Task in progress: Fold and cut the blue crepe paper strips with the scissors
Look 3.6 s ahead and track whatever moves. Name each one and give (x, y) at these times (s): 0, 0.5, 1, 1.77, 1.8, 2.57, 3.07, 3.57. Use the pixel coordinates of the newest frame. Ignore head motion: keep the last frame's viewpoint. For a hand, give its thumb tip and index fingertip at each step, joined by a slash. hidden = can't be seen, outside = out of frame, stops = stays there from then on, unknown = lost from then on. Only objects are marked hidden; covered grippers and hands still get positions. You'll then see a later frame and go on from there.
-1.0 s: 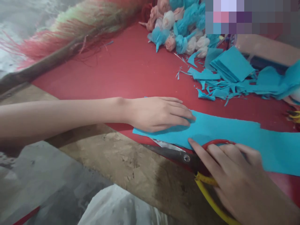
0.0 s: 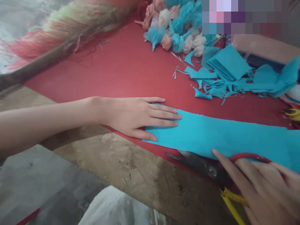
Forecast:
scissors with red and yellow handles: (200, 165) (202, 165) (193, 161) (193, 167) (193, 167) (190, 164) (194, 174) (235, 106)
blue crepe paper strip: (218, 137) (214, 133) (212, 130) (212, 135) (212, 135) (213, 135) (213, 135) (187, 118)

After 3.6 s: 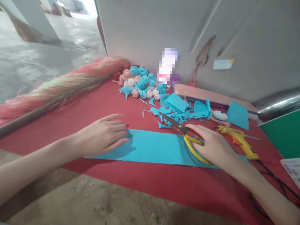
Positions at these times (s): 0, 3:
blue crepe paper strip: (155, 148) (186, 130)
left hand: (128, 140)/(126, 140) (166, 195)/(197, 167)
right hand: (193, 137)/(186, 126) (202, 108)/(213, 124)

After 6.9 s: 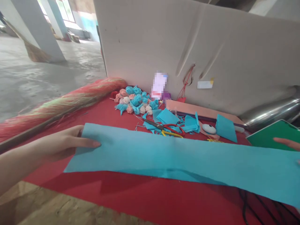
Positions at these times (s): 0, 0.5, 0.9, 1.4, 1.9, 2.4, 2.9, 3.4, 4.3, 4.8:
blue crepe paper strip: (176, 156) (172, 183) (165, 178) (172, 171) (173, 172) (169, 169) (164, 173) (164, 173) (164, 173) (155, 191)

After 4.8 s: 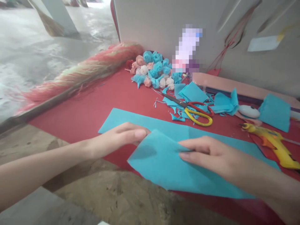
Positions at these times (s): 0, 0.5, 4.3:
blue crepe paper strip: (180, 167) (179, 145) (183, 143)
left hand: (152, 134)/(155, 150) (147, 123)/(141, 127) (148, 128)/(148, 107)
right hand: (178, 153)/(169, 146) (216, 159)/(204, 146) unknown

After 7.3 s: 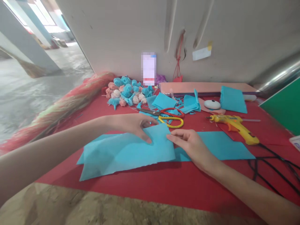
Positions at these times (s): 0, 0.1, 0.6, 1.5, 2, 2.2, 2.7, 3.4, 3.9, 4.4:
blue crepe paper strip: (131, 152) (133, 151) (145, 143) (145, 149) (142, 152) (138, 167) (131, 180) (128, 170) (129, 162) (126, 166)
left hand: (152, 144)/(161, 130) (148, 145)/(156, 136) (126, 155)/(124, 154) (124, 163)/(124, 161) (121, 165)/(124, 165) (113, 174)/(117, 173) (168, 140)/(164, 138) (162, 133)/(161, 132) (159, 128)/(157, 126) (163, 131)/(163, 129)
right hand: (163, 139)/(168, 142) (166, 135)/(169, 138) (179, 121)/(181, 124) (178, 121)/(178, 123) (178, 122)/(177, 125) (172, 130)/(174, 134) (161, 141)/(165, 148) (168, 136)/(162, 142) (180, 142)/(178, 150) (168, 142)/(161, 147)

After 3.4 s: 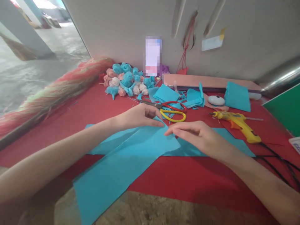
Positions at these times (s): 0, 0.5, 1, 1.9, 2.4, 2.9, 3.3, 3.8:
blue crepe paper strip: (127, 162) (128, 155) (124, 159) (131, 164) (130, 164) (125, 161) (127, 160) (134, 159)
left hand: (164, 126)/(163, 125) (162, 120)/(159, 119) (166, 124)/(166, 122) (166, 127)/(162, 134) (165, 124)/(169, 124) (162, 128)/(160, 129) (164, 127)/(167, 126) (155, 110)/(156, 112)
right hand: (171, 130)/(164, 136) (184, 137)/(181, 144) (172, 136)/(163, 141) (173, 140)/(166, 152) (173, 139)/(167, 152) unknown

